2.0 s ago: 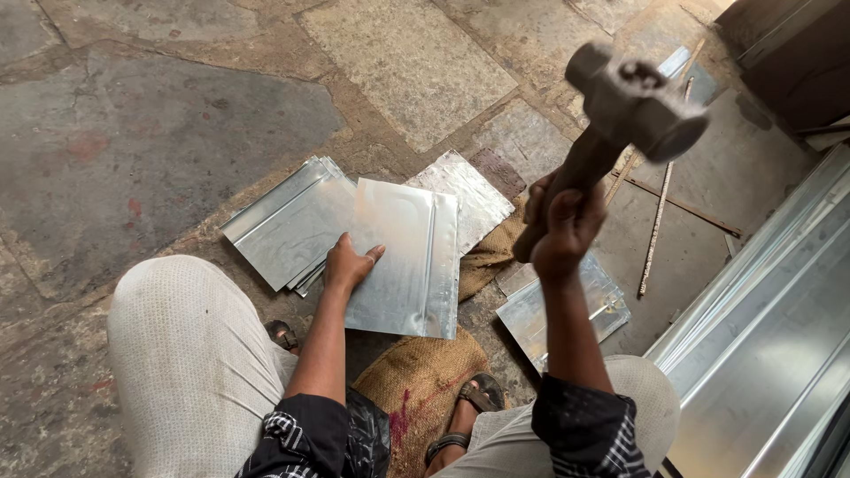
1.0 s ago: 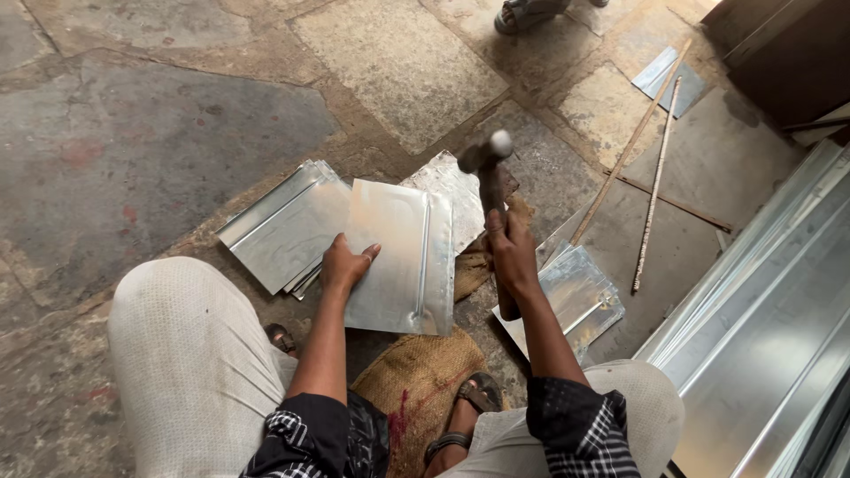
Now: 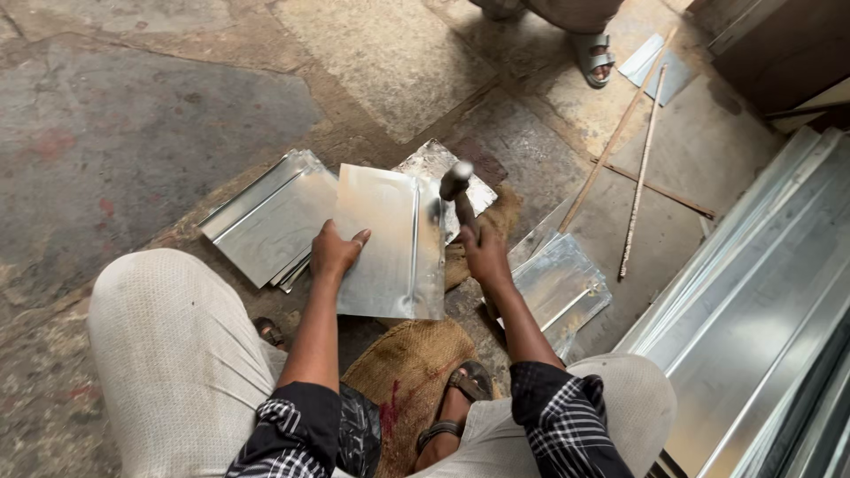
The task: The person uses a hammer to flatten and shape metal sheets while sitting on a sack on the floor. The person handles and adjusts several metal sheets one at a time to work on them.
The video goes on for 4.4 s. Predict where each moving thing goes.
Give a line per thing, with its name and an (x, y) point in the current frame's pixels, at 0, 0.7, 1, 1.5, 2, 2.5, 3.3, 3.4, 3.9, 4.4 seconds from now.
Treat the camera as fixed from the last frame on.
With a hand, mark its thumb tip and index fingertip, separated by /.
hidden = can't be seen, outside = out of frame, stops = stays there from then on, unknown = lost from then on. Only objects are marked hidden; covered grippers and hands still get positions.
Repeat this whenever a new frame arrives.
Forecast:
hammer with wooden handle: (465, 211) (474, 197) (510, 178) (504, 174) (477, 189) (467, 202) (487, 190) (471, 200) (466, 208) (473, 211)
ridged rectangular metal sheet: (389, 242) (391, 239) (387, 238) (391, 238) (388, 223) (386, 225) (388, 221) (386, 218) (384, 209) (382, 195)
left hand: (369, 234)/(339, 228) (369, 229)/(339, 224) (366, 229)/(337, 225) (370, 228)/(340, 224) (367, 217)/(337, 214) (366, 215)/(337, 213) (367, 213)/(335, 210) (367, 211)/(336, 207) (367, 199)/(335, 196) (366, 186)/(335, 184)
right hand: (469, 220)/(469, 225) (473, 218)/(469, 231) (492, 210)/(485, 220) (500, 208)/(490, 215) (477, 211)/(475, 226) (473, 221)/(470, 234) (480, 220)/(470, 220) (469, 221)/(462, 229) (464, 228)/(459, 233) (470, 237)/(466, 245)

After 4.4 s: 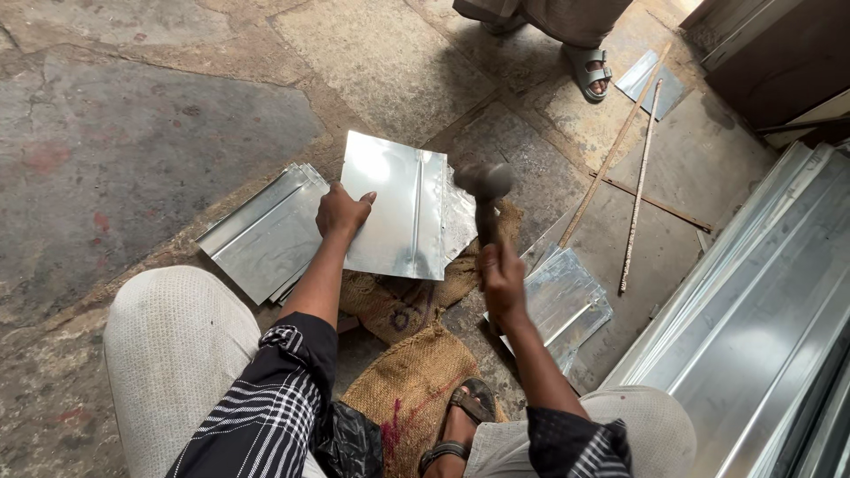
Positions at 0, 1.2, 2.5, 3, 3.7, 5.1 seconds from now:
hammer with wooden handle: (486, 220) (465, 226) hidden (437, 262) (434, 278) (548, 240)
ridged rectangular metal sheet: (393, 206) (393, 204) (528, 200) (585, 268) (572, 320) (572, 320)
ridged rectangular metal sheet: (267, 235) (267, 235) (267, 235) (267, 235) (292, 231) (371, 180)
left hand: (375, 197)/(342, 194) (376, 195)/(345, 193) (503, 160)/(497, 168) (574, 226)/(547, 212) (261, 257)/(237, 275) (294, 125)/(283, 130)
right hand: (484, 247)/(479, 255) (477, 238)/(470, 252) (430, 299)/(448, 288) (439, 307)/(460, 295) (432, 312)/(450, 302) (548, 258)/(532, 272)

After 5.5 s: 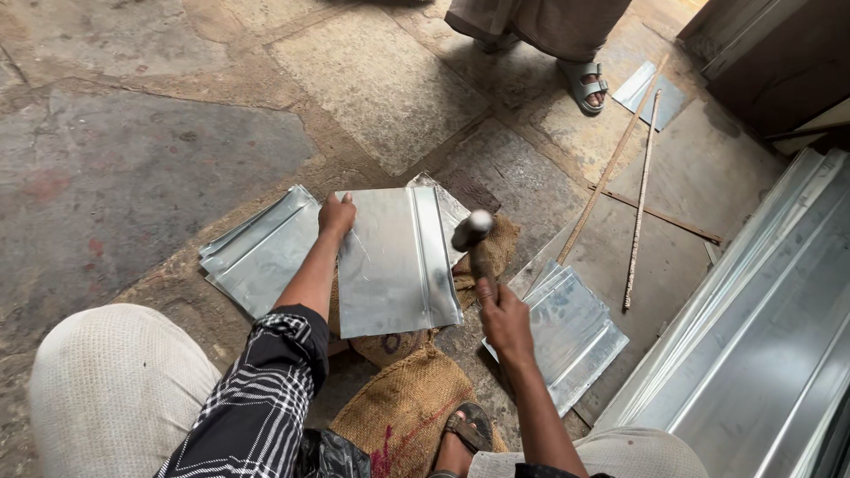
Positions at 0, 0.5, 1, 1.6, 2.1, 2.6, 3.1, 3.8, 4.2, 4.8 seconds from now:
hammer with wooden handle: (481, 262) (457, 269) (460, 275) (593, 187) (473, 248) (607, 148) (551, 194) (492, 222) (587, 190) (631, 172)
ridged rectangular metal sheet: (396, 260) (397, 255) (379, 277) (382, 278) (380, 278) (382, 275) (385, 271) (388, 271) (387, 270) (385, 261)
left hand: (351, 193)/(339, 197) (371, 240)/(334, 243) (364, 267)/(332, 254) (365, 269)/(326, 259) (367, 265)/(326, 258) (369, 267)/(329, 260) (371, 263)/(334, 260) (375, 261)/(338, 258) (373, 260)/(335, 259) (372, 248)/(334, 245)
right hand: (483, 281)/(479, 301) (463, 291)/(465, 316) (466, 298)/(462, 308) (558, 244)/(557, 243) (483, 258)/(476, 272) (554, 203)/(539, 202) (540, 225)/(530, 238) (490, 258)/(483, 266) (538, 239)/(527, 237) (566, 246)/(546, 237)

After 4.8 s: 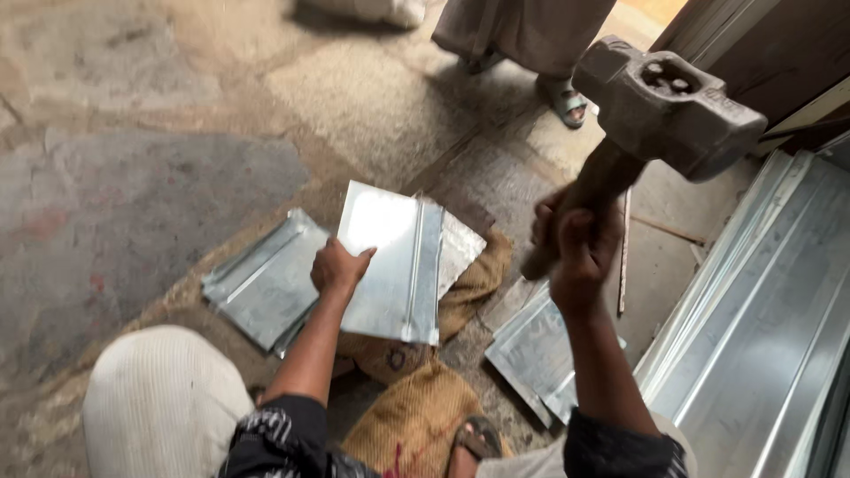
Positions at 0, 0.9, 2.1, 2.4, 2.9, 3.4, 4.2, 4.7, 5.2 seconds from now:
hammer with wooden handle: (619, 157) (461, 259) (635, 173) (477, 266) (611, 198) (588, 187) (579, 204) (511, 217) (475, 250)
ridged rectangular metal sheet: (389, 263) (389, 241) (392, 224) (392, 222) (389, 217) (392, 215) (385, 215) stops
left hand: (378, 249)/(341, 248) (377, 229)/(342, 228) (380, 215)/(345, 217) (380, 212)/(344, 213) (379, 208)/(346, 212) (378, 208)/(346, 213) stops
right hand: (566, 225)/(547, 220) (478, 284)/(475, 283) (570, 235)/(553, 232) (475, 282)/(478, 292) (555, 247)/(540, 238) (549, 248)/(543, 253) (537, 255)/(525, 250) (503, 264)/(495, 263) (476, 285)/(476, 289)

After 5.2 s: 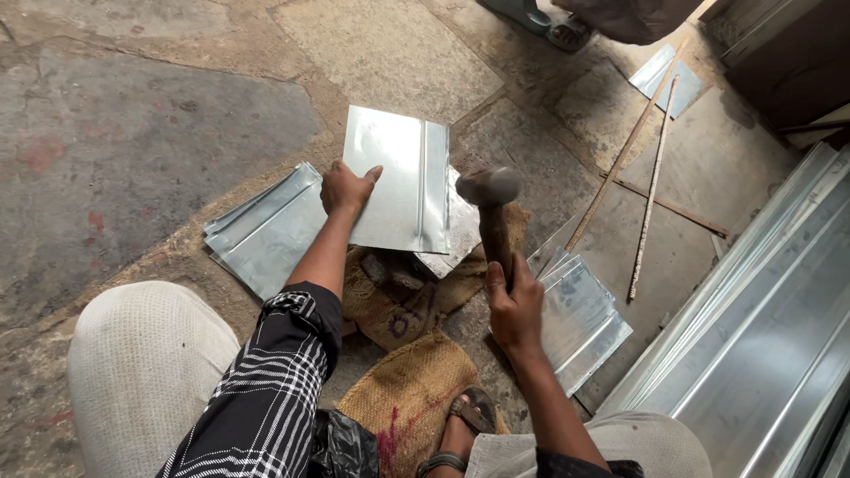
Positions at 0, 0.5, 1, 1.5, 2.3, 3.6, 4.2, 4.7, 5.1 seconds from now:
hammer with wooden handle: (493, 228) (499, 239) (501, 229) (479, 233) (511, 228) (484, 239) (483, 237) (519, 203) (473, 244)
ridged rectangular metal sheet: (397, 179) (398, 175) (396, 187) (396, 191) (399, 191) (395, 199) (396, 197) (397, 205) (394, 207)
left hand: (384, 172)/(351, 176) (384, 168)/(350, 173) (382, 178)/(350, 182) (381, 183)/(348, 187) (385, 182)/(350, 185) (379, 187)/(344, 189) (378, 189)/(342, 190) (381, 196)/(345, 199) (382, 200)/(346, 202)
right hand: (490, 266)/(489, 269) (491, 275)/(489, 277) (499, 267)/(493, 275) (483, 264)/(480, 279) (499, 265)/(494, 269) (486, 264)/(480, 276) (488, 274)/(485, 285) (515, 249)/(507, 254) (480, 272)/(476, 280)

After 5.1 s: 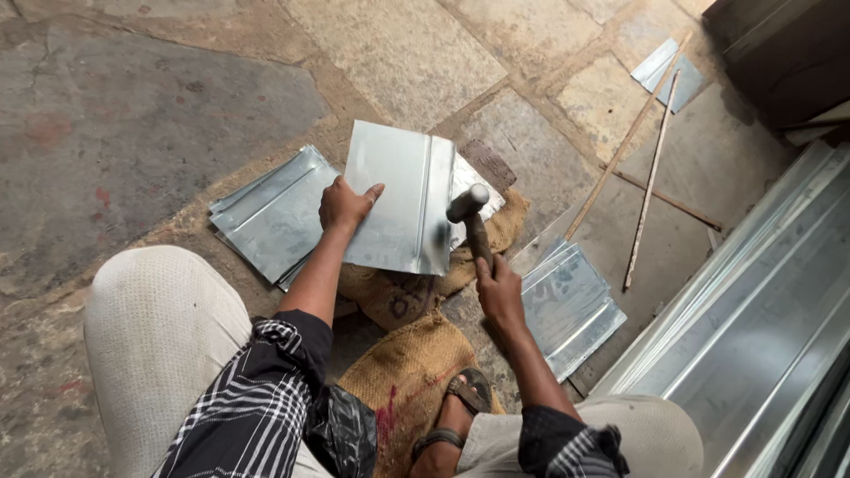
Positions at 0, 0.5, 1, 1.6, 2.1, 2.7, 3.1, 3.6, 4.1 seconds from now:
hammer with wooden handle: (475, 235) (491, 228) (473, 234) (481, 225) (510, 195) (523, 220) (475, 228) (505, 226) (504, 218)
ridged rectangular metal sheet: (398, 198) (401, 202) (400, 200) (401, 204) (397, 213) (402, 219) (399, 215) stops
left hand: (387, 191)/(352, 192) (388, 192)/(353, 194) (387, 191)/(353, 194) (387, 196)/(351, 195) (383, 204)/(350, 204) (387, 209)/(351, 206) (384, 205)/(349, 206) stops
right hand: (482, 262)/(477, 270) (494, 250)/(489, 249) (482, 263)/(481, 268) (486, 260)/(482, 263) (509, 237)/(502, 243) (521, 253)/(517, 258) (483, 251)/(482, 255) (499, 249)/(498, 248) (496, 251)/(495, 252)

